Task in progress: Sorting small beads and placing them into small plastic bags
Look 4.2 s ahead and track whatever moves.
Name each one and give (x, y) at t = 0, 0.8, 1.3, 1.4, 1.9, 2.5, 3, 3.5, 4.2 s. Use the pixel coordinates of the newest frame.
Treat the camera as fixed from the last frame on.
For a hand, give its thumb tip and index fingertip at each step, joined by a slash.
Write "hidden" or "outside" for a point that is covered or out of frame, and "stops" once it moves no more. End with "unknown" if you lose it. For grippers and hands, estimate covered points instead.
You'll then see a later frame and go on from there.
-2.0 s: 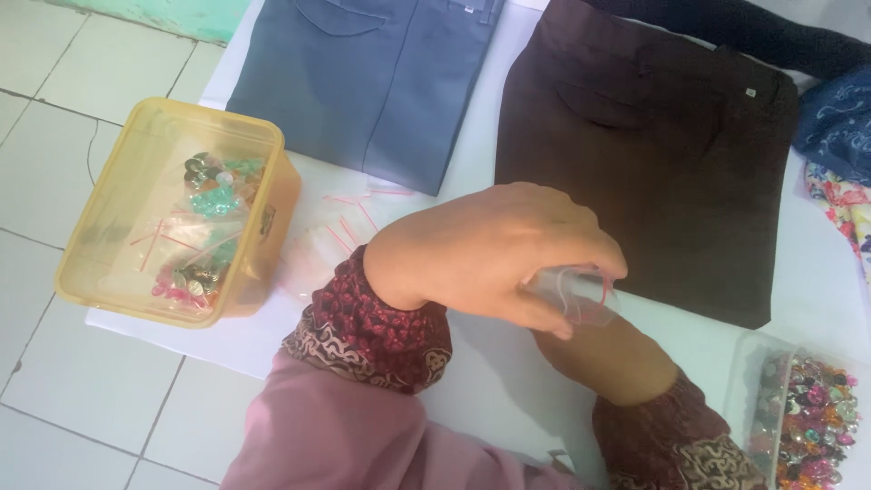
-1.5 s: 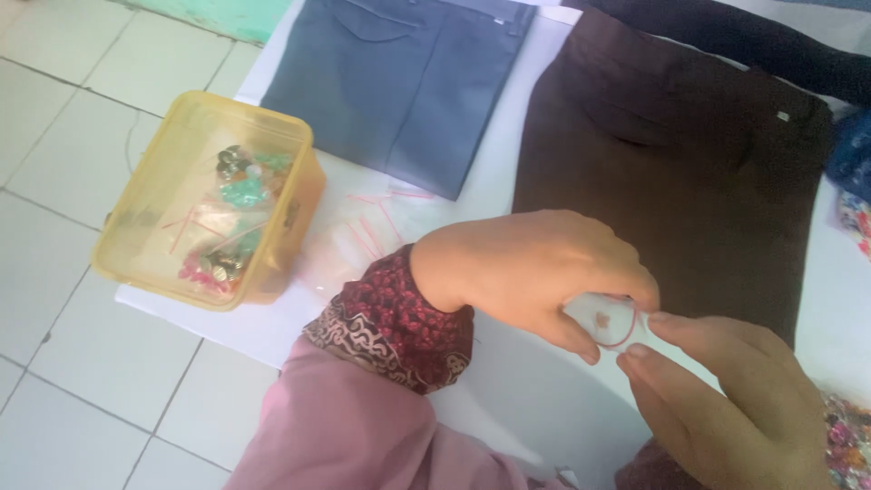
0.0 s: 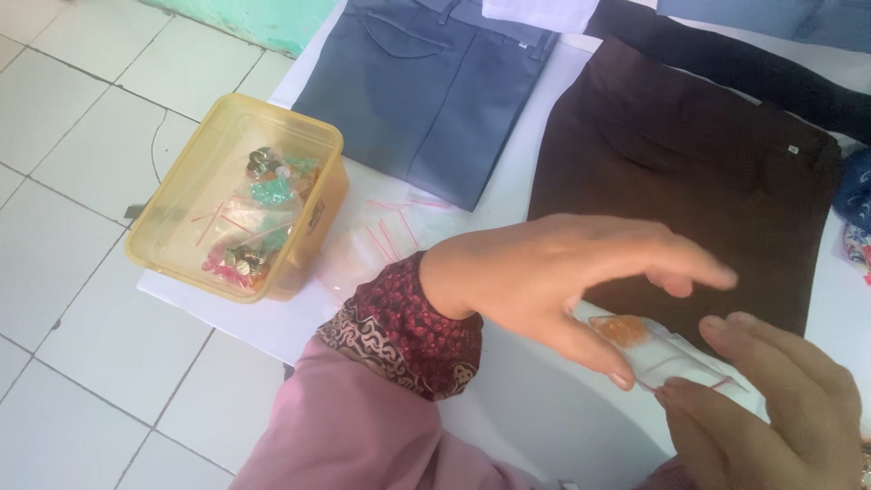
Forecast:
small clear zip bag with orange beads: (660, 354) (682, 398) (702, 437) (708, 442) (697, 444) (650, 446) (680, 436) (682, 427) (675, 408)
left hand: (626, 394)/(719, 281) outside/(699, 459) (714, 483)/(680, 428) (716, 468)/(680, 430) (704, 460)/(673, 432) outside (677, 464)/(626, 426) (675, 447)/(649, 416) (672, 433)/(608, 394)
right hand: (669, 378)/(670, 389) (669, 479)/(677, 463) (715, 468)/(694, 447) (712, 452)/(701, 447) (710, 487)/(699, 451) (693, 486)/(714, 468) (674, 456)/(692, 453) (693, 429)/(713, 427) (699, 422)/(713, 423)

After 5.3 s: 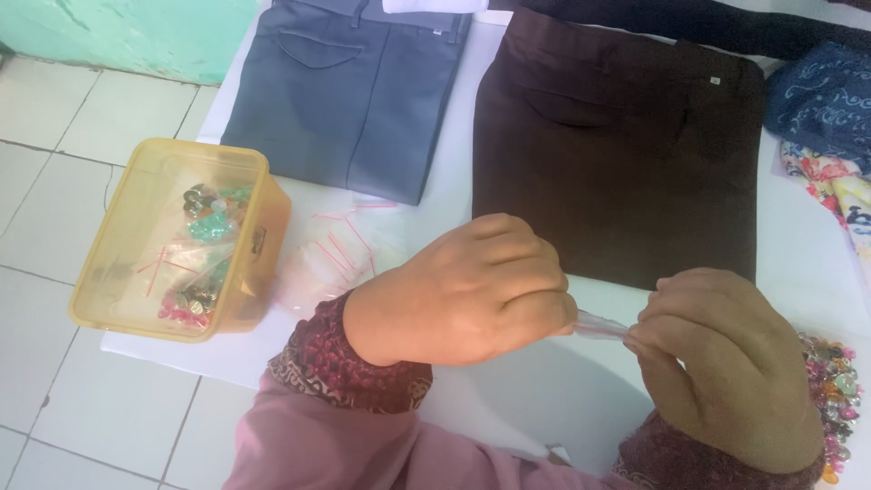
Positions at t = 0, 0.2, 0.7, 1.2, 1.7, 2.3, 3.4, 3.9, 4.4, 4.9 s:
small clear zip bag with orange beads: (599, 325) (599, 319) (602, 297) (584, 243) (567, 249) (552, 271) (549, 283) (547, 284) stops
left hand: (574, 301)/(557, 308) (575, 309)/(552, 300) (570, 277)/(557, 290) (571, 238)/(572, 236) (552, 252)/(555, 239) (534, 276)/(538, 259) (536, 314)/(527, 297) (532, 321)/(526, 304) (533, 323)/(530, 301) (530, 315)/(529, 300)
right hand: (640, 337)/(643, 338) (638, 324)/(650, 315) (655, 290)/(660, 298) (638, 248)/(636, 230) (575, 265)/(576, 259) (558, 291)/(565, 263) (544, 322)/(546, 298) (546, 316)/(548, 308) (548, 321)/(548, 301) (552, 328)/(555, 307)

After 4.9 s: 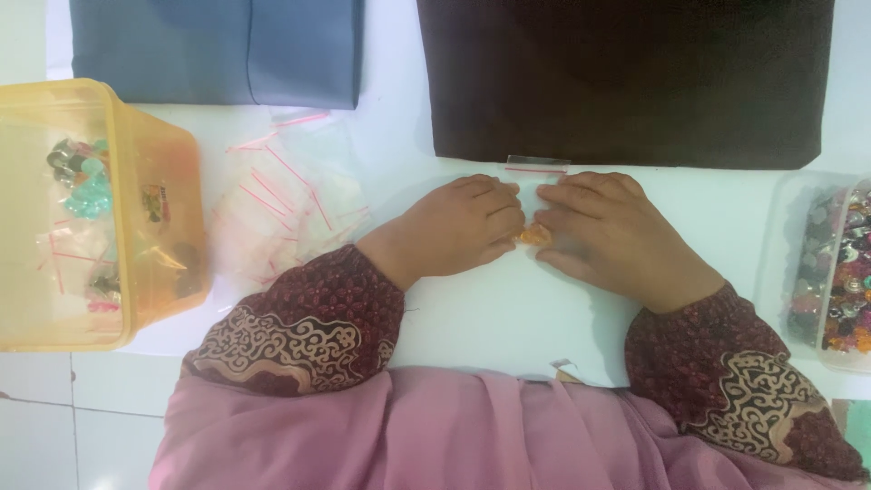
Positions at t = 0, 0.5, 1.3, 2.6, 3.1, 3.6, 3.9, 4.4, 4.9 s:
small clear zip bag with orange beads: (533, 204) (532, 214) (537, 201) (529, 194) (520, 197) (524, 237) (520, 239) (516, 240) (510, 243)
left hand: (517, 239)/(515, 219) (521, 247)/(512, 232) (520, 221)/(524, 207) (511, 219)/(514, 207) (504, 216)/(499, 190) (505, 236)/(509, 231) (498, 242)/(510, 246) (479, 266)/(491, 257) (475, 273)/(489, 258)
right hand: (545, 251)/(547, 225) (543, 249)/(542, 238) (565, 212)/(553, 200) (541, 209)/(540, 198) (537, 213)/(544, 182) (551, 238)/(556, 231) (533, 239)/(531, 255) (540, 243)/(536, 247) (533, 329)/(511, 238)

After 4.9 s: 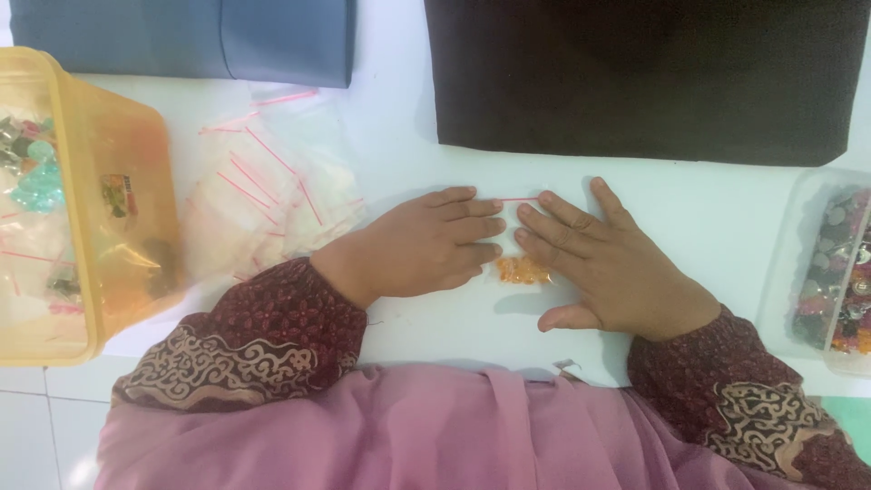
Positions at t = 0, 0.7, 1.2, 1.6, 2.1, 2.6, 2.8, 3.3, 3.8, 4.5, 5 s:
small clear zip bag with orange beads: (517, 238) (523, 236) (690, 142) (687, 163) (717, 154) (781, 61) (756, 110) (725, 131) (687, 112) outside (619, 48)
left hand: (478, 269)/(494, 253) (498, 219)/(506, 203) (680, 132)/(671, 134) (721, 184)/(739, 176) (683, 137)/(688, 141) (693, 141)/(719, 79) (671, 89)/(657, 96) (654, 85)/(677, 82) (617, 40)/(652, 31) outside outside
right hand: (540, 329)/(519, 233) (546, 211)/(551, 201) (729, 121)/(819, 5) (744, 165)/(748, 151) outside/(808, 96) (811, 79)/(777, 101) (774, 126)/(749, 86) (690, 112)/(706, 119) (740, 48)/(746, 10) (739, 70)/(794, 46) (665, 77)/(696, 59)

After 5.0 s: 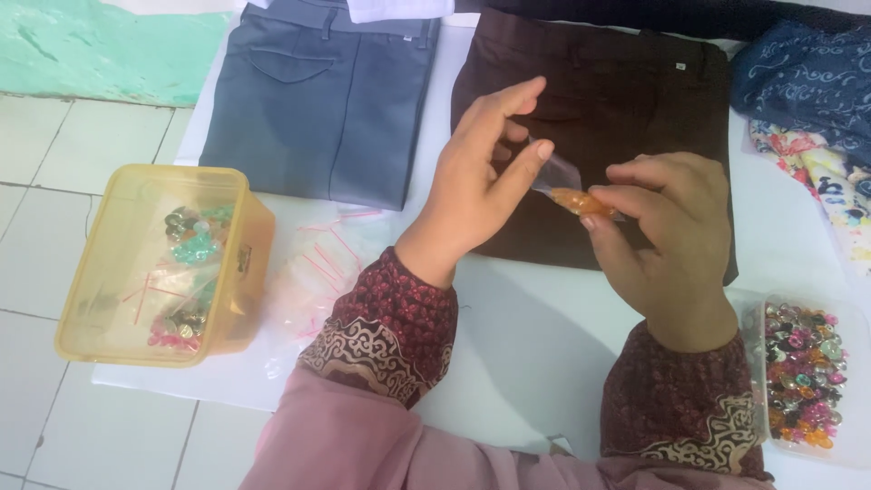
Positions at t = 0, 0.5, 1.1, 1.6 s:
small clear zip bag with orange beads: (566, 188) (586, 205) (587, 204) (585, 197)
left hand: (543, 149)/(538, 86) (578, 194)/(577, 196) (579, 188)/(586, 179) (588, 199)/(592, 189)
right hand: (590, 201)/(600, 194) (598, 204)/(598, 197) (616, 195)/(628, 168) (616, 189)/(629, 177)

